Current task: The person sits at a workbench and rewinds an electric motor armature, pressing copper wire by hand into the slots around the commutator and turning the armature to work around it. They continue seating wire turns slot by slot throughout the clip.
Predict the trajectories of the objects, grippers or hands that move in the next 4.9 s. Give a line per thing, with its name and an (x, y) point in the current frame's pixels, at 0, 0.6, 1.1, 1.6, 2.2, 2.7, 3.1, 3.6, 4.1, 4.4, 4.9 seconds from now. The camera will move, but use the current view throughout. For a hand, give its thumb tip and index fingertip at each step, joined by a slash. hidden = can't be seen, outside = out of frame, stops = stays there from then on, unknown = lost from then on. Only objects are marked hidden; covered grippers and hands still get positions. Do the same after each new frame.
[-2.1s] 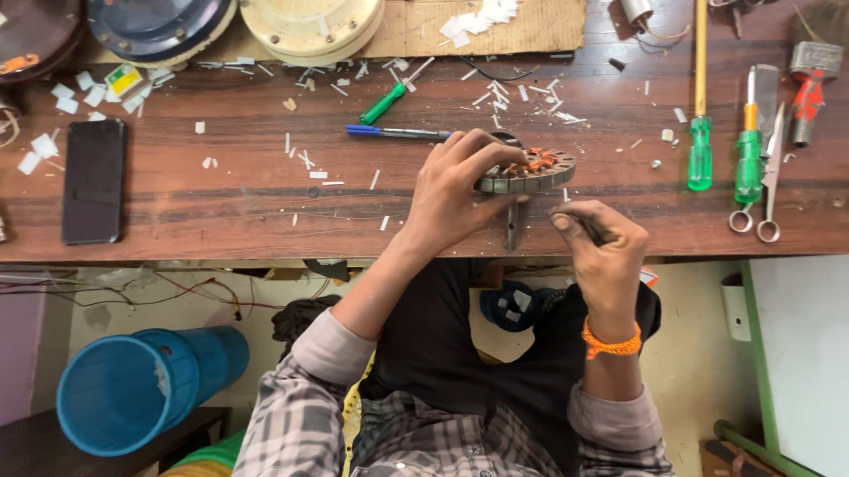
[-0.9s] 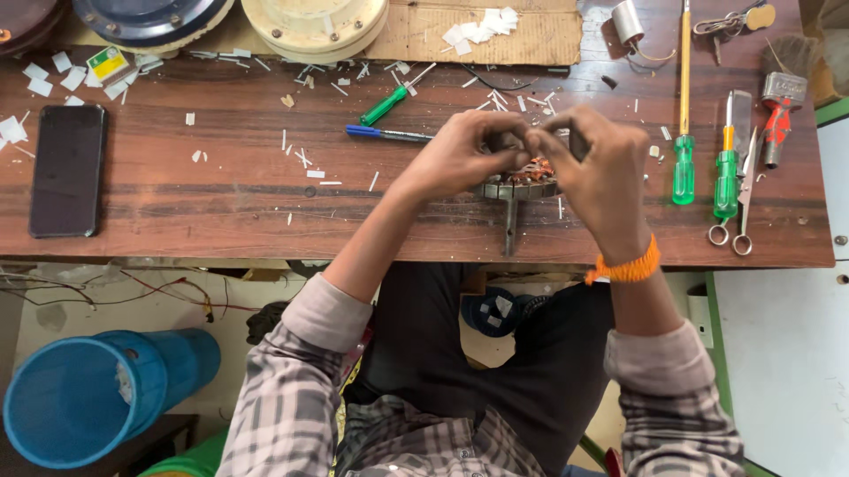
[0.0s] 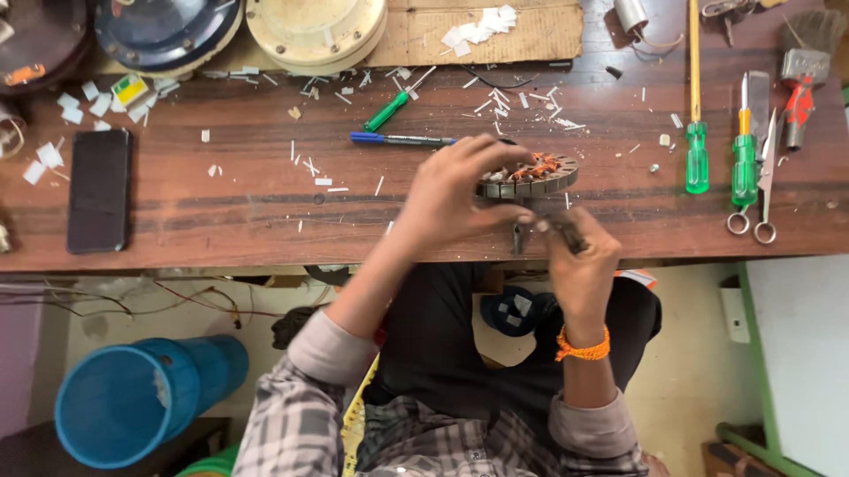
left hand: (524, 214)/(524, 162) (520, 199)/(524, 170) (534, 177)/(519, 156) (516, 168)/(523, 160) (521, 162)/(532, 147) (509, 169)/(524, 163) (530, 202)/(538, 159) (507, 198)/(525, 168) (511, 199)/(516, 166) (524, 203)/(519, 166) (528, 161)/(536, 150)
right hand: (546, 222)/(546, 219) (555, 175)/(557, 170) (524, 147)/(539, 135) (536, 146)/(545, 137) (542, 159)/(554, 155) (519, 246)/(524, 248) (574, 234)/(576, 236) (550, 179)/(552, 174) (548, 131)/(553, 131) (531, 120)/(541, 114) (542, 137)/(545, 131)

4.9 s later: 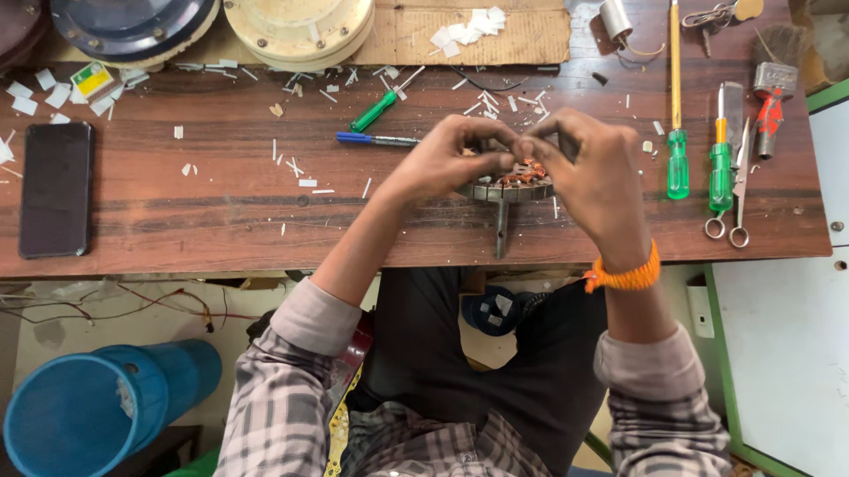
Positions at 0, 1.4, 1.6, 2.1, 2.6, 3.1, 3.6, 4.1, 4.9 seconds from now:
left hand: (514, 164)/(522, 153) (517, 202)/(521, 166) (514, 205)/(516, 171) (519, 205)/(521, 169) (522, 205)/(519, 171) (526, 159)/(531, 149) (505, 173)/(519, 164) (491, 178)/(512, 169) (514, 202)/(514, 169)
right hand: (530, 141)/(533, 135) (547, 215)/(552, 214) (556, 213)/(560, 209) (555, 180)/(558, 171) (543, 146)/(552, 132) (533, 134)/(543, 127) (511, 218)/(516, 217) (504, 240)/(509, 243) (573, 216)/(585, 222)

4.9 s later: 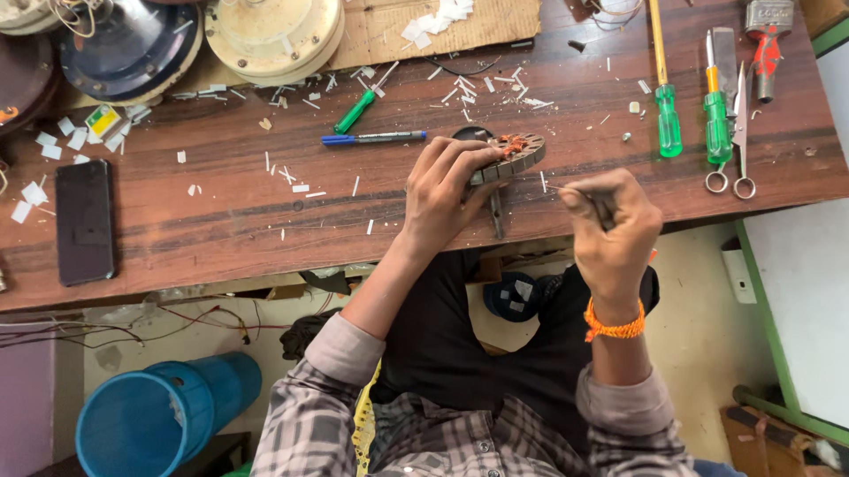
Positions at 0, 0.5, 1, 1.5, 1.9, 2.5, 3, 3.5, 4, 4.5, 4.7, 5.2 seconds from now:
left hand: (502, 182)/(496, 148) (504, 185)/(502, 153) (507, 186)/(503, 154) (516, 185)/(503, 147) (517, 133)/(524, 119) (491, 155)/(505, 142) (496, 164)/(493, 141) (509, 181)/(502, 151) (508, 180)/(505, 150) (517, 181)/(512, 149) (503, 165)/(489, 122) (501, 148)/(512, 134)
right hand: (563, 187)/(576, 192) (524, 140)/(536, 139) (532, 126)/(546, 131) (499, 97)/(514, 89) (501, 94)/(515, 81) (511, 195)/(519, 197) (540, 196)/(551, 208) (548, 207)/(546, 201) (526, 135)/(527, 130) (530, 112)/(540, 99) (511, 93)/(513, 79) (524, 169)/(533, 159)

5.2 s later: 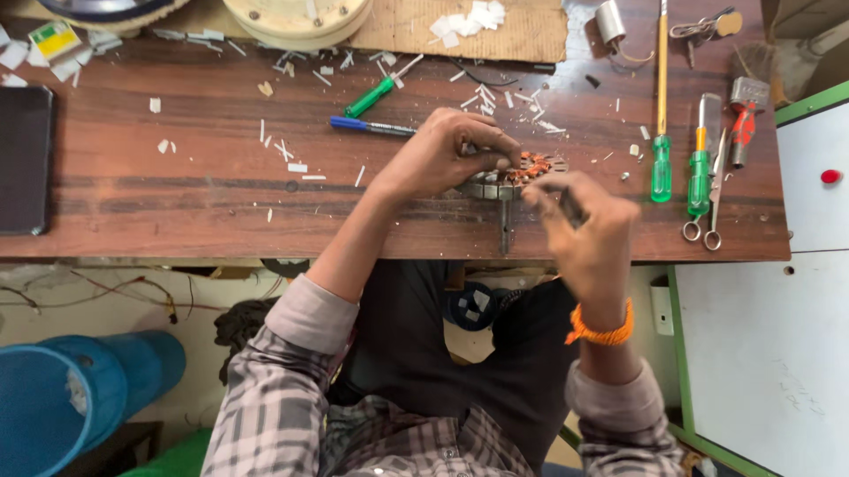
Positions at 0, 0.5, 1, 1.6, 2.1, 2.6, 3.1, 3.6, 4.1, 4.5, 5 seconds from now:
left hand: (508, 164)/(521, 153) (490, 167)/(513, 161) (494, 184)/(507, 164) (511, 201)/(513, 171) (504, 198)/(504, 175) (506, 197)/(509, 173) (521, 154)/(516, 113) (492, 167)/(511, 155) (497, 188)/(506, 156) (506, 196)/(508, 161) (506, 196)/(511, 166)
right hand: (531, 189)/(540, 182) (517, 217)/(522, 219) (532, 208)/(537, 216) (578, 205)/(580, 204) (542, 162)/(542, 159) (550, 155)/(552, 151) (528, 111)/(532, 103) (505, 208)/(508, 203) (524, 203)/(530, 211) (536, 211)/(539, 211) (545, 157)/(552, 162)

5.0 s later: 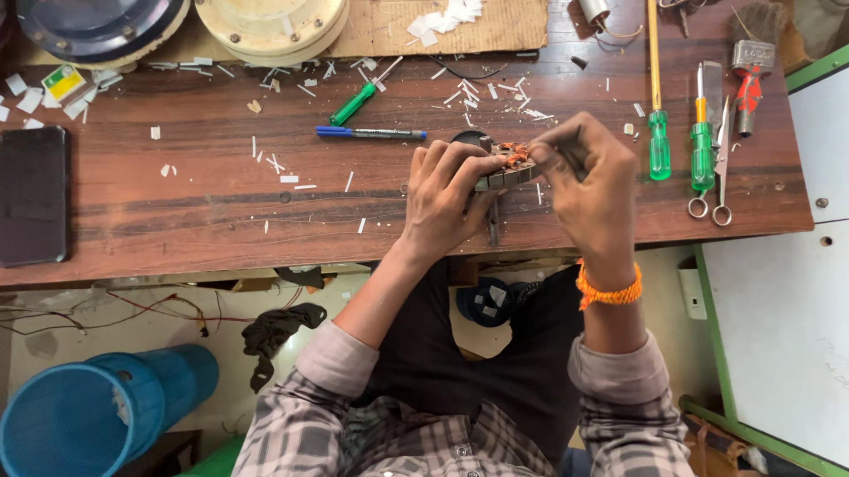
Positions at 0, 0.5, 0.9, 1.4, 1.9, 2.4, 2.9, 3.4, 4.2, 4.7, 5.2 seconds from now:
left hand: (499, 189)/(499, 158) (501, 177)/(495, 153) (512, 146)/(520, 136) (480, 168)/(490, 159) (507, 211)/(499, 158) (502, 193)/(499, 158) (518, 197)/(501, 160) (502, 159)/(511, 149) (492, 175)/(496, 150) (503, 193)/(501, 157) (505, 196)/(510, 152)
right hand: (532, 145)/(539, 150) (502, 104)/(513, 103) (510, 101)/(517, 102) (496, 217)/(505, 220) (526, 208)/(535, 219) (534, 188)/(542, 191) (513, 116)/(523, 115) (522, 145)/(535, 143) (533, 204)/(539, 212) (545, 202)/(547, 198) (546, 208)/(548, 206)

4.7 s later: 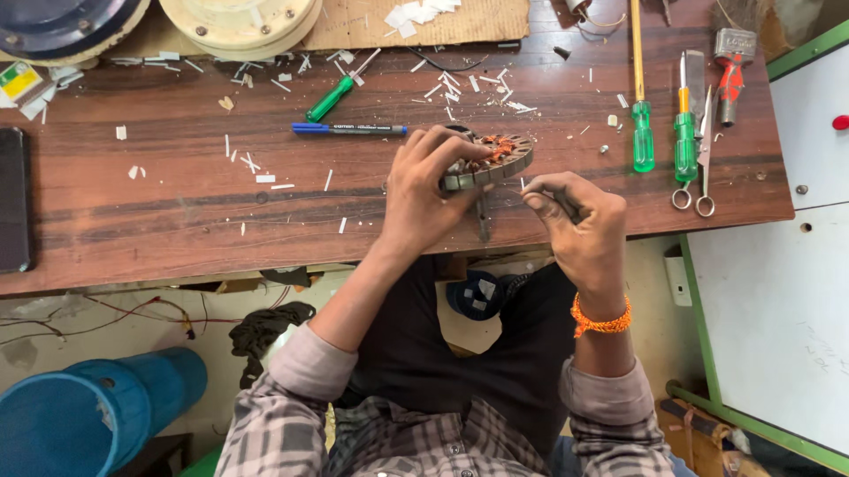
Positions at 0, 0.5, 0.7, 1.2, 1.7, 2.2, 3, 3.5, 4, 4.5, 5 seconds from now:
left hand: (486, 187)/(483, 151) (488, 190)/(491, 146) (481, 190)/(491, 153) (479, 193)/(480, 158) (476, 195)/(482, 154) (499, 146)/(506, 128) (472, 178)/(472, 146) (483, 190)/(481, 160) (473, 193)/(473, 164) (476, 169)/(478, 135) (480, 159)/(493, 144)
right hand: (528, 196)/(531, 192) (530, 202)/(532, 199) (527, 194)/(530, 191) (513, 177)/(523, 174) (492, 129)/(499, 125) (501, 121)/(515, 119) (505, 202)/(508, 204) (518, 212)/(516, 203) (502, 172)/(504, 168) (496, 133)/(497, 128) (489, 179)/(501, 174)

